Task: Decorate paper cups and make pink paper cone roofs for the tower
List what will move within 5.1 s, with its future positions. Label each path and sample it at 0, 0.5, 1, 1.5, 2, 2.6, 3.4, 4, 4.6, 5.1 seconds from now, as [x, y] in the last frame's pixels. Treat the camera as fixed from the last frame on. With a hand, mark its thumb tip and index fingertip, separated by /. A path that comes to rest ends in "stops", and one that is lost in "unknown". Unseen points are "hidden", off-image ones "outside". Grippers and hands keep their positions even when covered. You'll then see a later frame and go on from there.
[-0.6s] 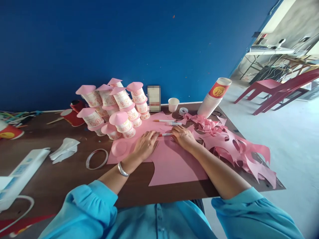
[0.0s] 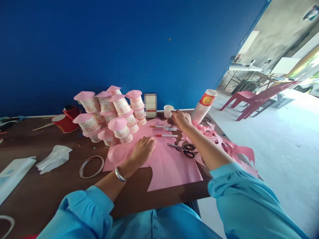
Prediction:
white paper cup: [168, 112] [151, 127] [149, 139] [153, 142] [152, 144] [152, 144] [152, 144] [152, 144] [152, 144] [158, 137]
white marker with red end: [167, 135] [167, 135] [167, 135] [166, 137] [163, 147] [156, 150] [157, 145] [159, 149] [168, 137] [164, 137]
red marker cap: [159, 135] [159, 135] [159, 135] [161, 136] [155, 147] [149, 152] [149, 145] [153, 151] [147, 137] [150, 138]
left hand: [152, 147]/[155, 144] [152, 140]/[145, 129] [148, 140]/[145, 133] [153, 146]/[152, 137] [152, 144]/[152, 137] [154, 148]/[152, 151] [154, 145]/[149, 139] [152, 148]/[152, 149] [145, 136]/[145, 138] [149, 137]/[149, 137]
right hand: [171, 118]/[170, 116] [157, 127]/[158, 135] [166, 133]/[165, 136] [170, 135]/[168, 136] [161, 140]/[160, 140] [164, 139]/[160, 144] [165, 135]/[161, 137] [168, 134]/[163, 143] [165, 132]/[165, 126] [158, 141]/[162, 130]

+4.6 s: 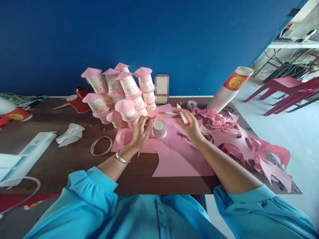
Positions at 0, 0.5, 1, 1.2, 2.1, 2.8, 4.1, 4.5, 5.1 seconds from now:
white paper cup: [159, 129] [167, 122] [166, 120] [167, 123] [156, 122] [156, 123] [157, 125] stops
white marker with red end: [182, 116] [180, 119] [182, 116] [181, 119] [192, 118] [183, 144] stops
left hand: [152, 120]/[153, 123] [157, 123]/[158, 123] [159, 132]/[157, 133] [156, 127]/[159, 124] [159, 130]/[163, 125] [156, 125]/[166, 125] [158, 127]/[166, 125] stops
right hand: [175, 118]/[177, 112] [167, 128]/[173, 115] [169, 127]/[177, 113] [167, 128]/[174, 114] [190, 119]/[182, 116] [170, 135]/[170, 139] stops

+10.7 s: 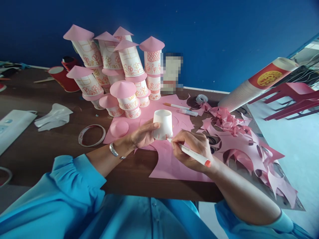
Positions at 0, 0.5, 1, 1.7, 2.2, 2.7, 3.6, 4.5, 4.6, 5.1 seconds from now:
white marker with red end: [190, 152] [198, 152] [196, 152] [191, 153] [198, 153] [195, 153] [191, 155] [194, 155] [194, 154] [189, 156]

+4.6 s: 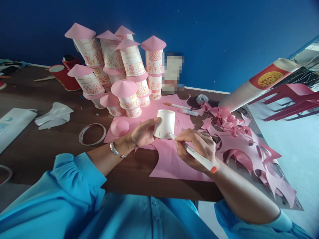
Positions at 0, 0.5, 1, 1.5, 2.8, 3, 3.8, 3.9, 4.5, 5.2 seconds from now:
white marker with red end: [194, 153] [189, 156] [195, 158] [197, 156] [193, 160] [199, 156] [199, 150] [198, 146] [185, 148] [202, 150]
left hand: [160, 118]/[170, 123] [159, 118]/[172, 123] [160, 123]/[172, 123] [160, 119]/[169, 125] [159, 121]/[173, 124] [158, 118]/[171, 120] [160, 115]/[172, 125] [161, 115]/[171, 125] [169, 139]/[176, 127] [173, 140]/[174, 127]
right hand: [178, 137]/[177, 144] [176, 141]/[175, 148] [178, 143]/[177, 149] [180, 139]/[179, 145] [177, 144]/[176, 151] [180, 141]/[179, 146] [180, 137]/[177, 137] [179, 136]/[177, 132] [178, 135]/[174, 134] [183, 139]/[184, 141]

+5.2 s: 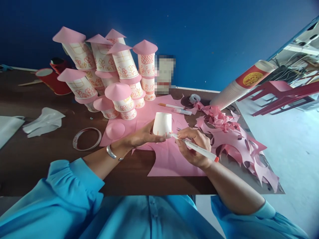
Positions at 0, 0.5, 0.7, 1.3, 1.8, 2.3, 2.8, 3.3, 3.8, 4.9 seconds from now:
white marker with red end: [196, 147] [192, 153] stops

